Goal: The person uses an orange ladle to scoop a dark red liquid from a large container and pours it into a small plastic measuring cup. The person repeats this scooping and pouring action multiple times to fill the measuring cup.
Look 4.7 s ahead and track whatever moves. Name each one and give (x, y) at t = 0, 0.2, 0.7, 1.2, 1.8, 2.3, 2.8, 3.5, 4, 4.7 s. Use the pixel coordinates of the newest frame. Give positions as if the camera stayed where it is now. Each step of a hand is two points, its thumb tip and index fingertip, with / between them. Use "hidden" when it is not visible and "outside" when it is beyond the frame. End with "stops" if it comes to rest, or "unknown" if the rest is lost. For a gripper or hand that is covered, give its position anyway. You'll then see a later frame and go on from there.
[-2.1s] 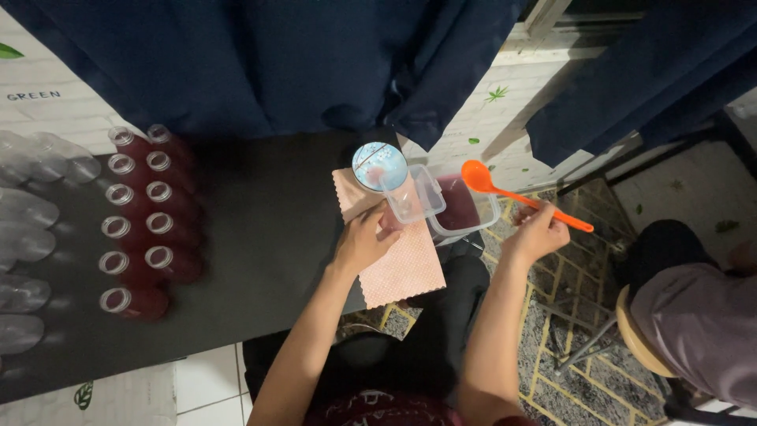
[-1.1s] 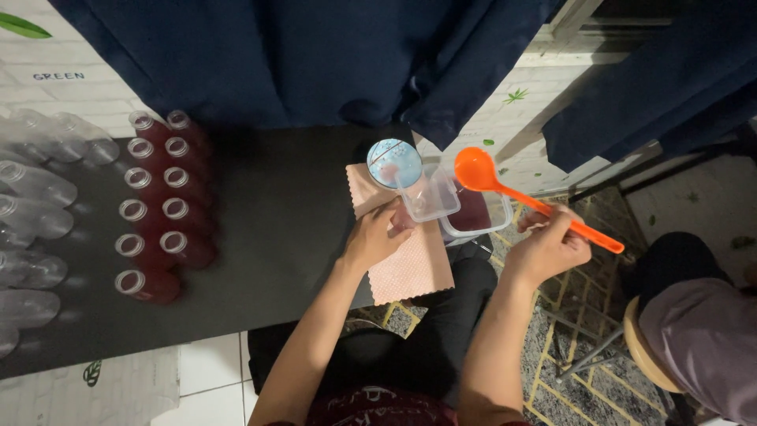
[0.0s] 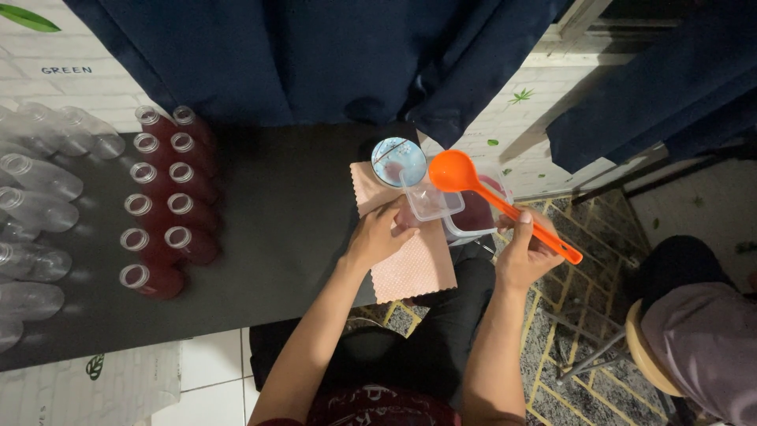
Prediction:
orange plastic ladle: (493, 200) (492, 202) (508, 201) (495, 189) (472, 190) (475, 194) (483, 190) (485, 191) (492, 191) (502, 209)
right hand: (526, 212)/(516, 206) (522, 215)/(510, 214) (541, 215)/(532, 217) (508, 190)/(508, 202) (460, 199)/(465, 204) (464, 194)/(472, 198) (475, 196)/(481, 203) (498, 191)/(496, 194) (514, 194)/(505, 195) (522, 220)/(515, 220)

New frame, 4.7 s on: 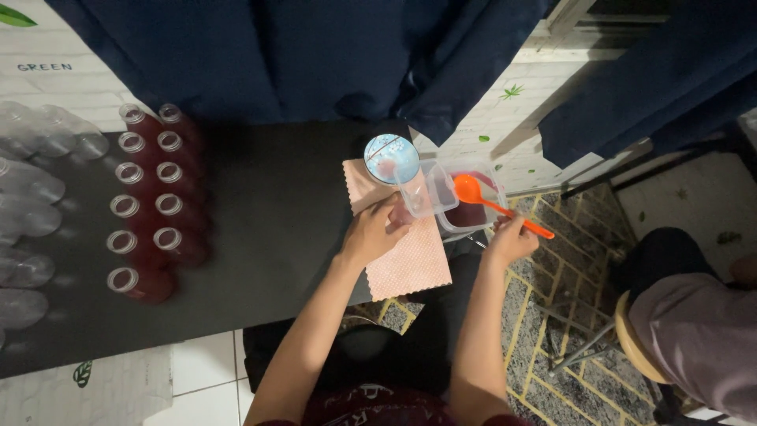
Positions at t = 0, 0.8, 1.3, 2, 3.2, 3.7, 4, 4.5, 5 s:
orange plastic ladle: (494, 206) (531, 198) (514, 190) (480, 194) (510, 186) (472, 189) (466, 197) (470, 198) (477, 192)
right hand: (514, 216)/(507, 217) (555, 209)/(551, 212) (546, 202)/(536, 199) (513, 206)/(504, 202) (533, 185)/(525, 188) (473, 190)/(473, 194) (453, 205)/(463, 207) (464, 200)/(465, 199) (469, 199)/(474, 206)

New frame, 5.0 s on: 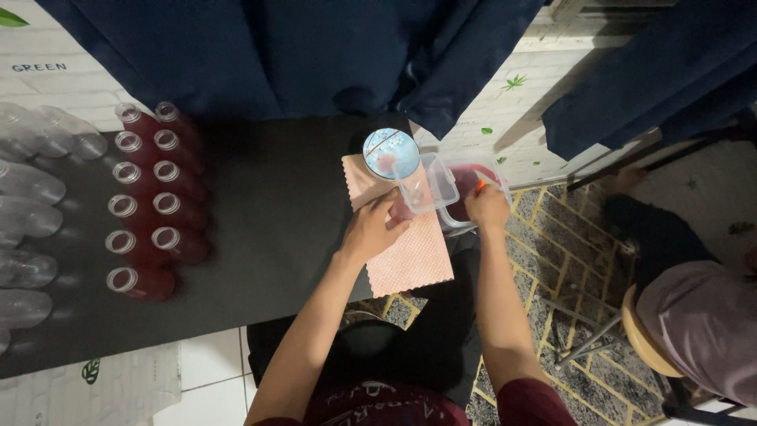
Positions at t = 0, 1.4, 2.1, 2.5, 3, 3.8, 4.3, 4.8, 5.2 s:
orange plastic ladle: (481, 185) (484, 186) (489, 191) (494, 200) (504, 205) (530, 195) (520, 190) (490, 191) (485, 191)
right hand: (473, 192)/(479, 198) (497, 185)/(495, 187) (507, 195)/(497, 199) (514, 208)/(504, 207) (524, 215)/(518, 213) (556, 204)/(552, 205) (550, 204)/(544, 199) (522, 200)/(516, 200) (517, 200)/(508, 198)

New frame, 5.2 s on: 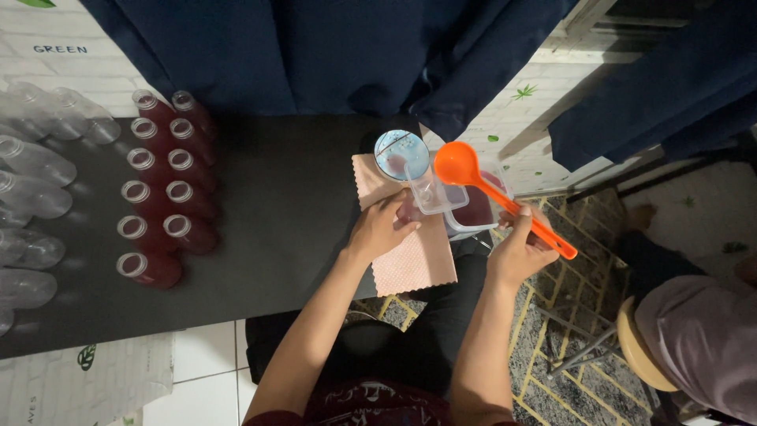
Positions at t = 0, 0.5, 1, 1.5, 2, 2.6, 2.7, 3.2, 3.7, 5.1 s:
orange plastic ladle: (494, 194) (491, 196) (489, 200) (534, 190) (490, 187) (472, 194) (476, 190) (474, 197) (481, 192) (489, 191)
right hand: (527, 204)/(517, 202) (524, 210)/(515, 205) (517, 219)/(510, 213) (565, 206)/(560, 208) (497, 184)/(497, 194) (462, 200)/(465, 206) (466, 201)/(473, 206) (460, 198)/(461, 197) (473, 197)/(480, 201) (506, 196)/(498, 199)

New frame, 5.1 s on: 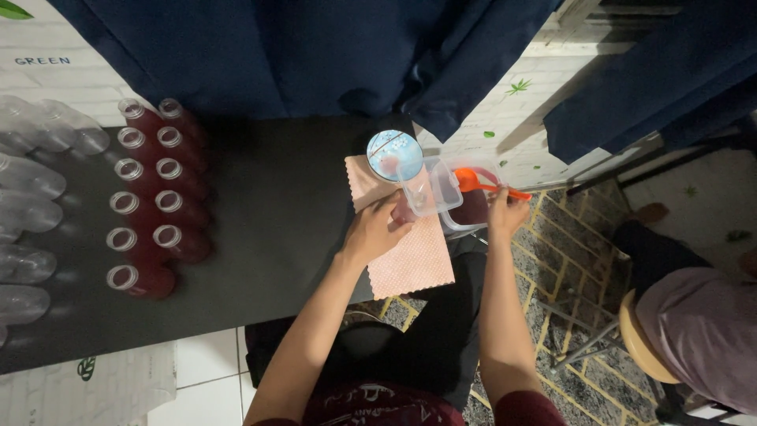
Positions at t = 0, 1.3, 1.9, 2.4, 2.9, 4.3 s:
orange plastic ladle: (486, 187) (507, 204) (528, 201) (540, 191) (523, 191) (486, 200)
right hand: (504, 192)/(496, 195) (529, 214)/(532, 218) (552, 211)/(547, 212) (568, 203)/(562, 202) (557, 204)/(548, 200) (516, 212)/(508, 207)

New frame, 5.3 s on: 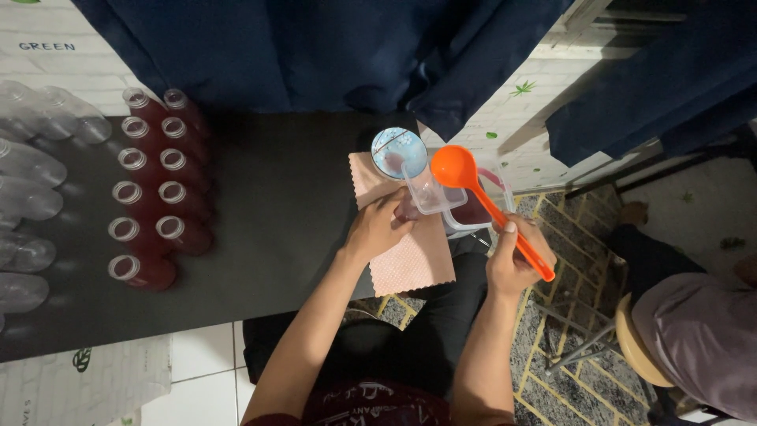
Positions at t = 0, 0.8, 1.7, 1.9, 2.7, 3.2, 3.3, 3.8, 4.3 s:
orange plastic ladle: (487, 204) (530, 204) (477, 193) (479, 186) (481, 183) (481, 185) (484, 185) (492, 186) (501, 190)
right hand: (511, 218)/(502, 215) (555, 222)/(549, 223) (468, 200)/(469, 199) (470, 196)/(477, 200) (475, 191)/(481, 197) (488, 183)/(485, 193) (495, 184)/(488, 191) (506, 190)/(498, 195) (521, 200)/(516, 200)

